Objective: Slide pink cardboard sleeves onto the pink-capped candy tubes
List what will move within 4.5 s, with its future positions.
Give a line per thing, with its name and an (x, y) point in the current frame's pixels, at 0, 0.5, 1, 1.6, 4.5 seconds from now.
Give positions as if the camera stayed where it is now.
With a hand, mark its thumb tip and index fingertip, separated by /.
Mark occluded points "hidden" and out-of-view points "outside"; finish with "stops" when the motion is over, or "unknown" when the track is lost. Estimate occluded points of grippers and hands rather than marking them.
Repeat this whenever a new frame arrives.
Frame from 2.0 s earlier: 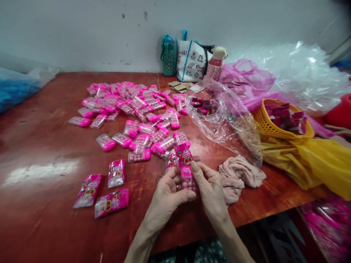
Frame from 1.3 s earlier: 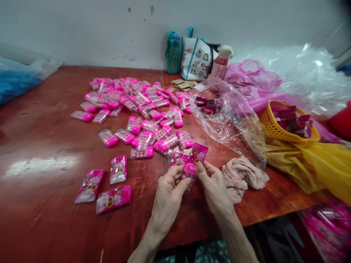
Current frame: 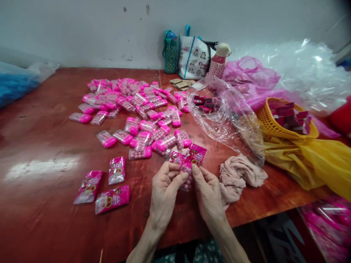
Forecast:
pink-capped candy tube: (186, 177) (178, 174) (182, 179) (186, 184) hidden
pink printed sleeve: (196, 155) (175, 153) (175, 162) (181, 170) hidden
left hand: (187, 172)/(183, 172) (176, 163)/(179, 167) (179, 169)/(183, 171) (185, 182)/(194, 180) (162, 213)/(164, 194)
right hand: (193, 168)/(187, 168) (180, 184)/(184, 167) (186, 186)/(179, 191) (182, 196)/(184, 206) (214, 189)/(213, 197)

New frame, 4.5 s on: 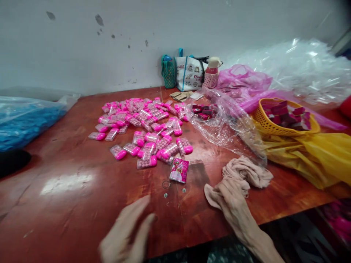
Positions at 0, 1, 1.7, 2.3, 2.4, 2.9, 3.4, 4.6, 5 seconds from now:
pink printed sleeve: (179, 169) (180, 168) (183, 170) (180, 166) (181, 166) (194, 159) (192, 163) (173, 175) (176, 179)
stack of pink printed sleeves: (179, 172) (179, 173) (184, 177) (182, 181) (182, 181) (185, 177) (182, 169) stops
left hand: (167, 214)/(167, 196) (173, 174)/(173, 170) (177, 178)/(171, 171) (177, 167)/(175, 168) (179, 168)/(176, 168) (181, 167)/(176, 160) (177, 164)/(178, 162) (174, 175)/(171, 172) (172, 179)/(170, 177)
right hand: (216, 191)/(217, 199) (183, 166)/(185, 164) (189, 160)/(186, 159) (183, 169)/(181, 166) (184, 169)/(182, 168) (197, 161)/(194, 162) (194, 165)/(190, 164) (179, 184)/(176, 189) (184, 187)/(176, 187)

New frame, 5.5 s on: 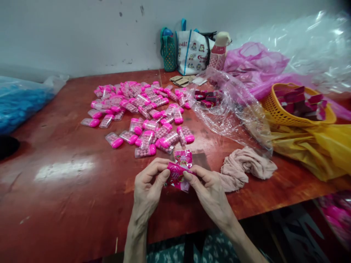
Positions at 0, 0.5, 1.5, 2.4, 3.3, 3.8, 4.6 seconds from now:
pink printed sleeve: (178, 176) (173, 175) (160, 168) (155, 162) (158, 160) (155, 159) (162, 155)
pink-capped candy tube: (170, 140) (170, 140) (170, 140) (180, 166) (180, 169) (176, 176) (177, 168)
left hand: (169, 172)/(174, 173) (171, 166)/(169, 165) (150, 161)/(150, 162) (149, 161)/(147, 161) (151, 160)/(154, 158) (164, 164)/(161, 157) (172, 166)/(171, 161)
right hand: (186, 173)/(182, 179) (183, 172)/(183, 182) (180, 135)/(183, 134) (187, 158)/(178, 159) (180, 172)/(179, 159) (175, 176)/(173, 164) (179, 177)/(180, 160)

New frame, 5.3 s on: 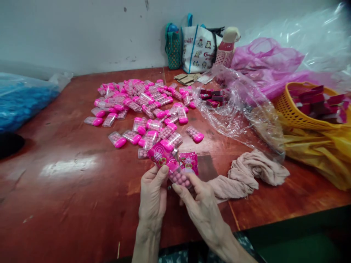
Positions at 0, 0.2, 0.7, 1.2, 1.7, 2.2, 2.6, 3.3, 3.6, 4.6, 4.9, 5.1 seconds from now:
pink printed sleeve: (161, 156) (161, 157) (161, 159) (157, 159) (165, 157) (184, 157) (184, 155) (185, 150) (206, 155) (189, 157) (183, 151) (180, 155)
pink-capped candy tube: (178, 175) (177, 176) (176, 176) (170, 175) (174, 174) (184, 183) (181, 183) (182, 173) (189, 175) (184, 178) (182, 168) (185, 173)
left hand: (169, 166)/(170, 165) (169, 168)/(169, 164) (168, 167)/(173, 163) (167, 166)/(174, 162) (179, 172)/(183, 166) (181, 172)/(188, 172) (178, 167)/(182, 177) (185, 167)/(181, 168) (199, 178)/(195, 173) (184, 169)/(183, 168) (179, 168)/(180, 164) (184, 172)/(179, 164)
right hand: (177, 184)/(176, 179) (178, 185)/(175, 188) (176, 182)/(175, 190) (173, 182)/(170, 189) (175, 182)/(171, 189) (193, 168)/(186, 169) (187, 168)/(181, 177) (192, 169)/(183, 172) (195, 162)/(193, 161) (187, 168)/(181, 170) (182, 173)/(181, 164) (192, 179)/(186, 172)

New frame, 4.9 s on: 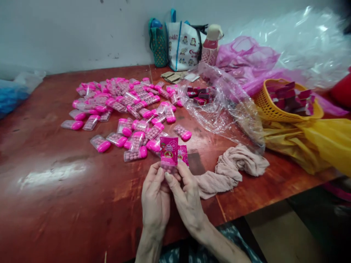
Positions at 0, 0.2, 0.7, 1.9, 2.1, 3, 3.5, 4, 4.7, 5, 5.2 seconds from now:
pink printed sleeve: (169, 151) (165, 155) (158, 159) (157, 162) (152, 163) (163, 168) hidden hidden hidden hidden hidden
pink-capped candy tube: (169, 169) (173, 174) (173, 177) (174, 181) (168, 184) (171, 184) hidden hidden hidden hidden hidden
pink printed sleeve: hidden hidden hidden hidden hidden hidden (181, 157) (181, 157) (181, 154) (184, 148) (186, 155)
left hand: (166, 169)/(166, 165) (170, 173)/(166, 165) (171, 172)/(173, 171) (169, 178)/(177, 182) (161, 172)/(168, 167) (169, 179)/(176, 184) unknown
right hand: (169, 174)/(167, 165) (178, 179)/(173, 172) (175, 196)/(172, 174) (181, 187)/(170, 185) (175, 191)/(169, 183) (168, 189)/(168, 209) (179, 213)/(177, 199) (213, 180)/(208, 186) (190, 161)/(187, 160) (194, 157)/(188, 160) (196, 159)/(188, 160)

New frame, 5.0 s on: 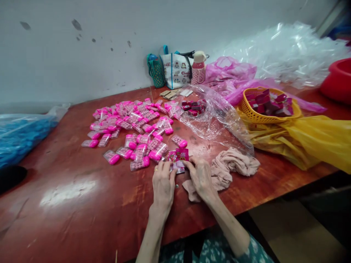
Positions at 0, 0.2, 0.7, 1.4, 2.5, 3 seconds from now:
pink printed sleeve: (178, 155) (179, 160) (169, 176) (156, 182) (130, 186) (127, 184)
pink-capped candy tube: hidden hidden (156, 157) (156, 157) (156, 157) (157, 168)
left hand: (174, 169)/(176, 166) (172, 171)/(170, 165) (171, 175)/(170, 174) (157, 178)/(153, 177) (125, 182)/(123, 181) (119, 180)/(122, 179)
right hand: (188, 162)/(184, 165) (188, 164)/(182, 165) (174, 180)/(174, 186) (170, 181)/(169, 190) (161, 152)/(155, 152) (153, 176)/(154, 164)

